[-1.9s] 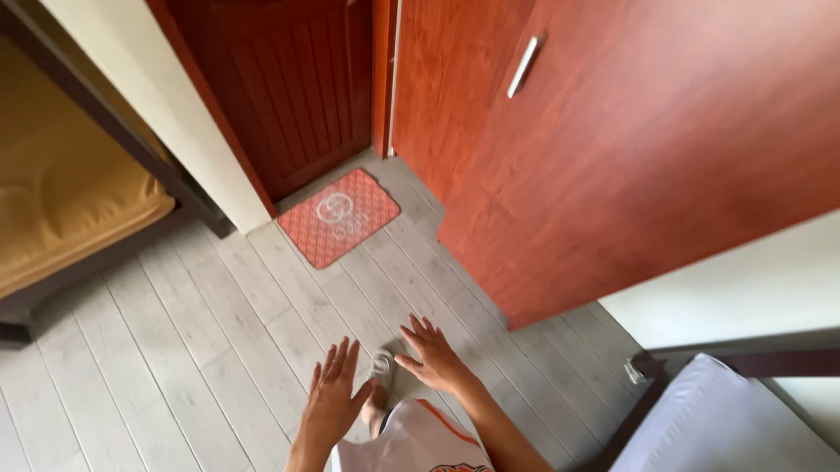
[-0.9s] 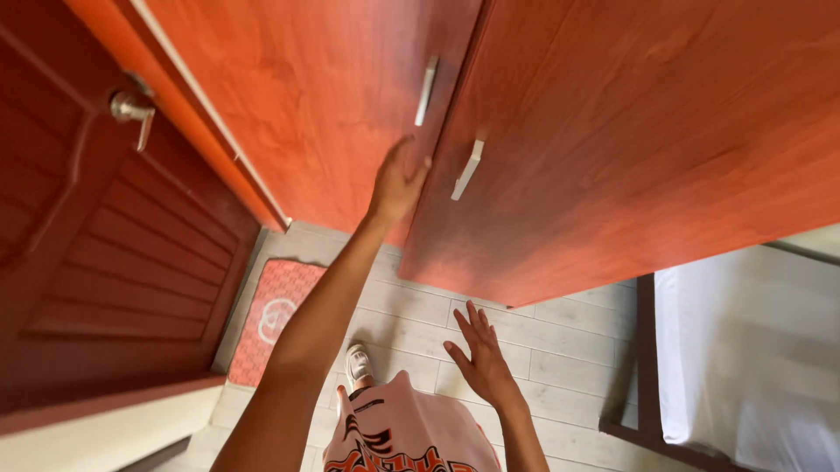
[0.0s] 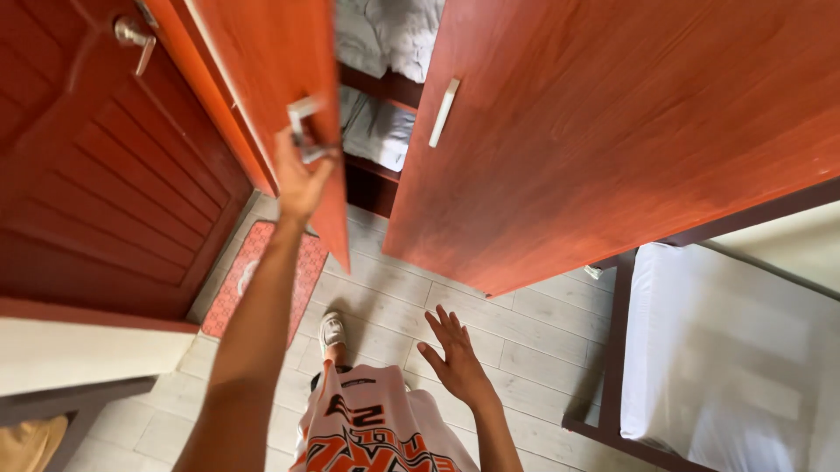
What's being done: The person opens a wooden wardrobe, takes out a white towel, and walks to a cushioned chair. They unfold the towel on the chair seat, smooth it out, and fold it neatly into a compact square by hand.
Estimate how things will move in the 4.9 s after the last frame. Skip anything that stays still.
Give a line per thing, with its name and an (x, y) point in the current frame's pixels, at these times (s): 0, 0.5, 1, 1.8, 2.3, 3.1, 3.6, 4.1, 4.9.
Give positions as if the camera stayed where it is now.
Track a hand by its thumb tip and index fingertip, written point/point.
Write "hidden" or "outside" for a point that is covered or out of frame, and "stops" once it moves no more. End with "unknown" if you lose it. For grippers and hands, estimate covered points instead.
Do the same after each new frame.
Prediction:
red-brown wooden wardrobe door: (286, 98) (154, 138) (120, 158) stops
left hand: (332, 156)/(307, 127) (187, 217)/(173, 221) (180, 243)/(123, 245) (328, 186)/(320, 191) (329, 134)/(322, 146) (328, 109)/(328, 109) (331, 96)/(331, 95) (323, 98)/(322, 97) (324, 232)/(317, 236)
right hand: (420, 346)/(425, 315) (396, 326)/(400, 296) (343, 257)/(351, 234) (357, 204)/(361, 188) (325, 164)/(342, 149) (320, 178)/(338, 179) (320, 183)/(336, 182) (315, 185)/(331, 186) (353, 204)/(336, 209)

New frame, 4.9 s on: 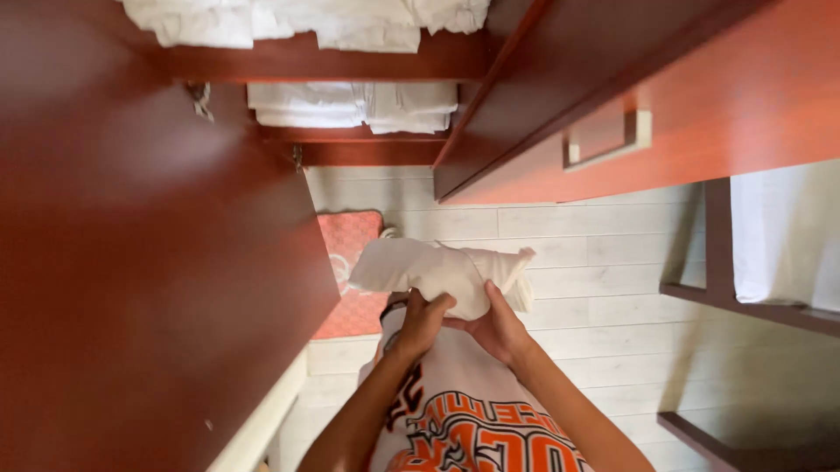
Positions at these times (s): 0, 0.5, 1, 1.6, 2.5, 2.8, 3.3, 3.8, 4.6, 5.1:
red-brown wooden wardrobe door: (144, 249) (144, 249) (191, 264) (329, 64) (373, 68) (368, 88) (373, 118) (373, 118) (373, 118) hidden
white towel: (444, 273) (550, 331) (551, 372) (536, 349) (550, 348) (566, 364) (592, 379) (638, 434) outside outside
left hand: (456, 301)/(438, 293) (302, 410)/(274, 423) (248, 457)/(233, 422) (453, 265)/(444, 235) (512, 137)/(490, 77) (500, 122)/(487, 61) (574, 374)/(556, 355) (631, 459)/(622, 418) outside outside
right hand: (491, 278)/(457, 271) (549, 365)/(553, 335) (595, 388)/(571, 371) (569, 371)/(551, 356) (565, 360)/(553, 360) (575, 370)/(561, 370) (564, 389)/(566, 383) (563, 457)/(581, 436) outside outside

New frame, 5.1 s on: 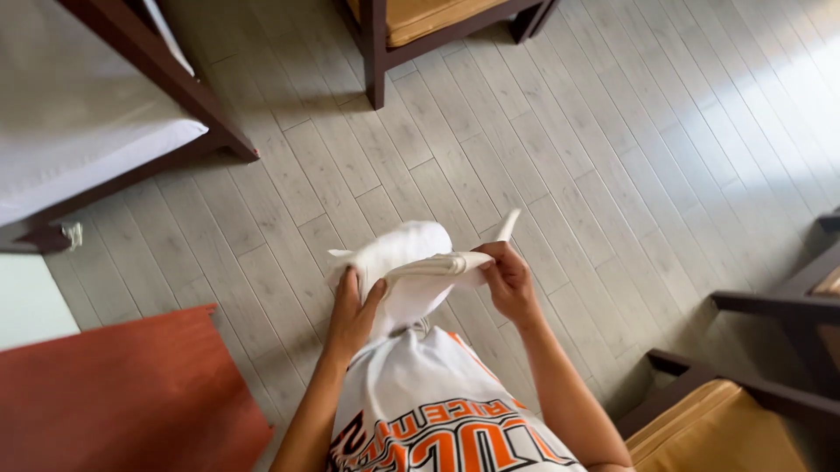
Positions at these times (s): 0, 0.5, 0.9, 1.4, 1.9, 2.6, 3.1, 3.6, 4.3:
white towel: (413, 271) (421, 203) (469, 175) (571, 75) (595, 42) outside outside outside outside
left hand: (386, 283)/(365, 266) (413, 236)/(412, 231) (452, 146)/(450, 132) (527, 91)/(535, 76) (511, 75)/(521, 68) outside outside outside outside
right hand: (484, 259)/(474, 257) (434, 266)/(446, 241) (515, 236)/(511, 231) (657, 111)/(665, 96) (657, 29)/(661, 14) outside outside outside outside

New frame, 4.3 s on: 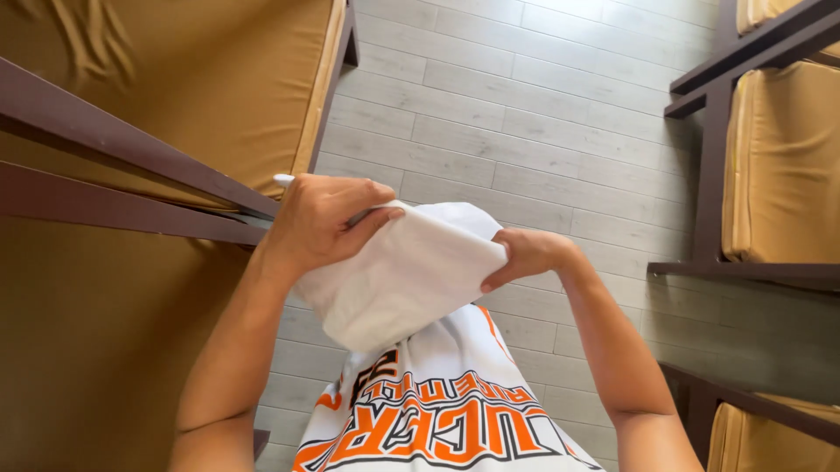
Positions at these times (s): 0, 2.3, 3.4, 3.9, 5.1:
white towel: (400, 269) (154, 87) (198, 66) (190, 49) (189, 65)
left hand: (391, 206)/(390, 200) (67, 196)/(75, 195) (244, 75)/(222, 62) (239, 65)/(235, 61) (216, 27)/(200, 20)
right hand: (484, 296)/(495, 274) (190, 25)/(172, 24) (298, 14)/(308, 6) outside outside

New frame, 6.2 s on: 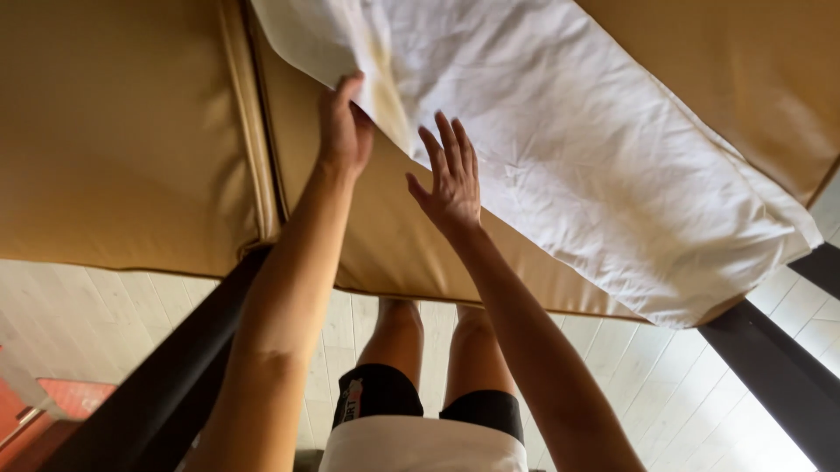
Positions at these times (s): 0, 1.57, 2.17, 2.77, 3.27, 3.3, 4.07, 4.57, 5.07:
white towel: (538, 138) (446, 96) (400, 105) (385, 141) (420, 161) (422, 162) (422, 162) hidden hidden
right hand: (407, 176)/(421, 130) (392, 167)/(366, 131) (406, 211)/(401, 172) (585, 177)/(629, 154) (560, 148)/(598, 121) (545, 144)/(577, 114) (749, 105)/(789, 75) unknown

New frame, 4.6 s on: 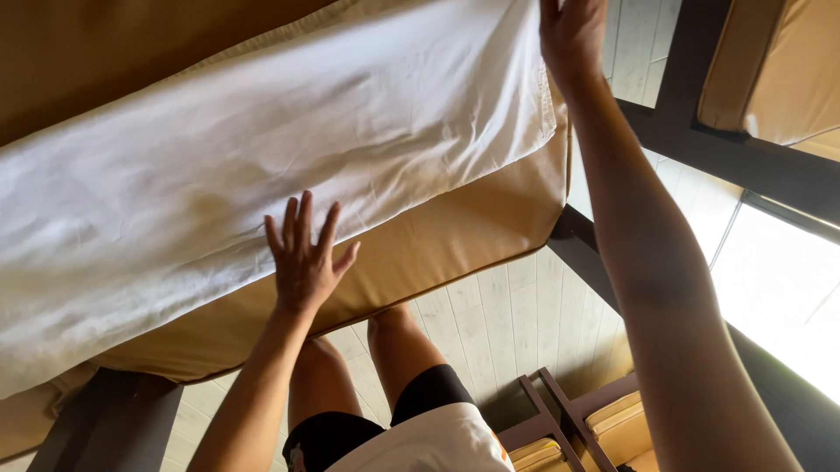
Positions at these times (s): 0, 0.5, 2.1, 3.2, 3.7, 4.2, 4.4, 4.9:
left hand: (353, 239)/(335, 202) (333, 218)/(304, 186) (330, 223)/(298, 188) outside outside unknown

